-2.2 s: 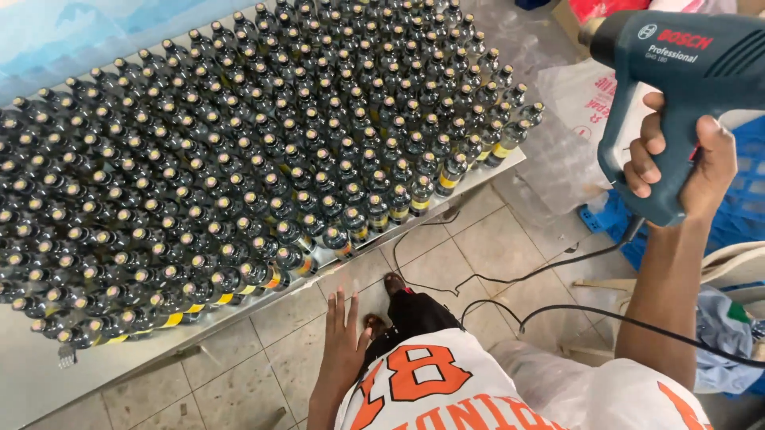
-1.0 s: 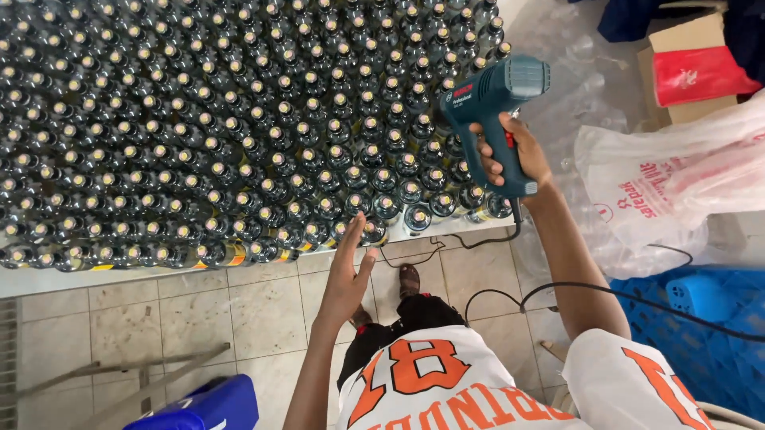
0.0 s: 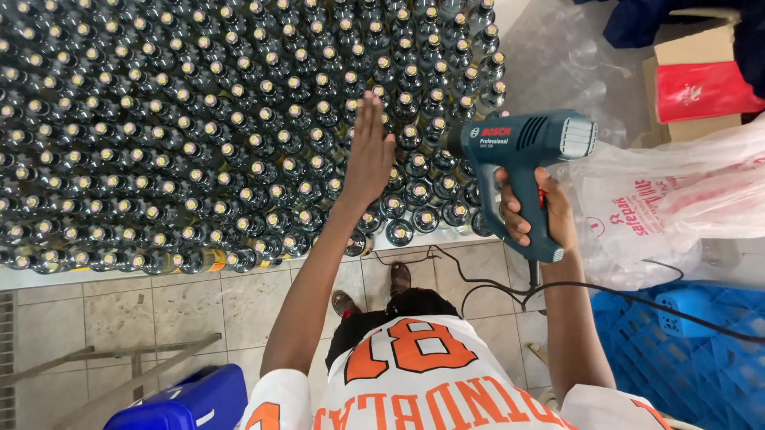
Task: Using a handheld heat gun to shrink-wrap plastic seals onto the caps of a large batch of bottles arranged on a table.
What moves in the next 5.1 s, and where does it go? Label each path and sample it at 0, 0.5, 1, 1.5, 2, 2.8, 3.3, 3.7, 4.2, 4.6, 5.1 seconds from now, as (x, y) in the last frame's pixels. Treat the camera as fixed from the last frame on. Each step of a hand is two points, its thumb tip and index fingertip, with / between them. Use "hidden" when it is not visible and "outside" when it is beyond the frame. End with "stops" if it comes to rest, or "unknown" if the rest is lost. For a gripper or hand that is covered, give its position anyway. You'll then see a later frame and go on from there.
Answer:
teal Bosch heat gun: (520, 158) (498, 171) (556, 184) (533, 175) (579, 196) (563, 187) (599, 197) (600, 197) (469, 218) (360, 308) (219, 415)
left hand: (393, 136)/(383, 103) (399, 180)/(397, 147) (414, 171)/(399, 140) (424, 188)/(416, 156) (434, 161)/(426, 128) (472, 181)/(473, 150) (478, 180)/(472, 145) (369, 275)/(350, 244) (323, 331)/(302, 304) (259, 429)/(233, 408) outside
right hand: (540, 172)/(498, 171) (517, 184)/(479, 187) (578, 200)/(532, 194) (552, 187)/(512, 187) (601, 217)/(555, 207) (583, 204)/(541, 198) (617, 219)/(572, 208) (622, 217)/(575, 206) (496, 247)/(454, 230) (379, 347)/(346, 307) outside/(219, 400)

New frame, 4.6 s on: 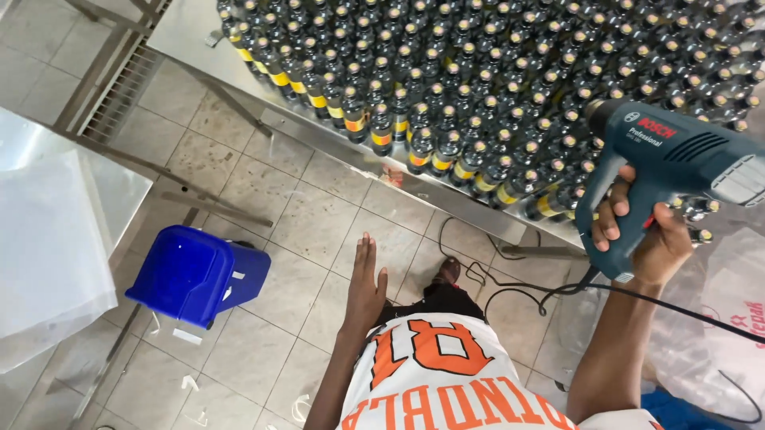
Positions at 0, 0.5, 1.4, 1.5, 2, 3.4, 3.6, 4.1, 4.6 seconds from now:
teal Bosch heat gun: (660, 170) (534, 168) outside outside outside outside outside outside outside
left hand: (384, 269)/(373, 239) (284, 305)/(266, 280) (203, 188)/(184, 168) (201, 179)/(181, 159) (150, 70)/(140, 56) outside outside outside outside
right hand: (660, 209)/(622, 172) (534, 213)/(507, 170) (292, 23)/outside (265, 10)/outside outside outside outside outside outside

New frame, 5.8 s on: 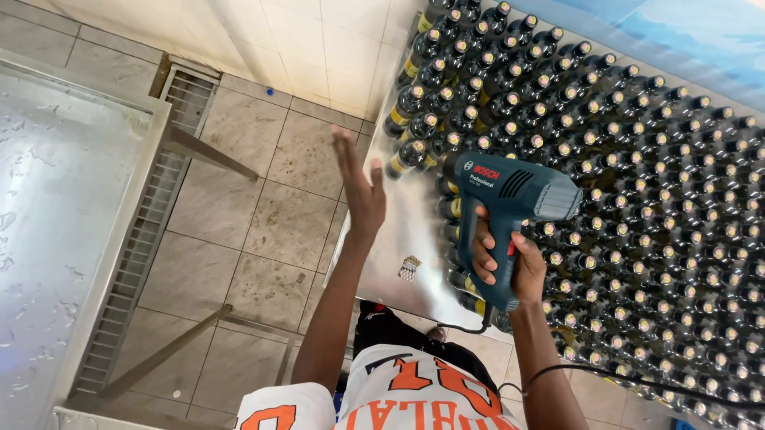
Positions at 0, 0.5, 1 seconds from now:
teal Bosch heat gun: (507, 208) (486, 284) outside
left hand: (378, 161)/(351, 132) (360, 290)/(327, 268) outside
right hand: (517, 239)/(478, 207) (481, 335)/(454, 286) outside

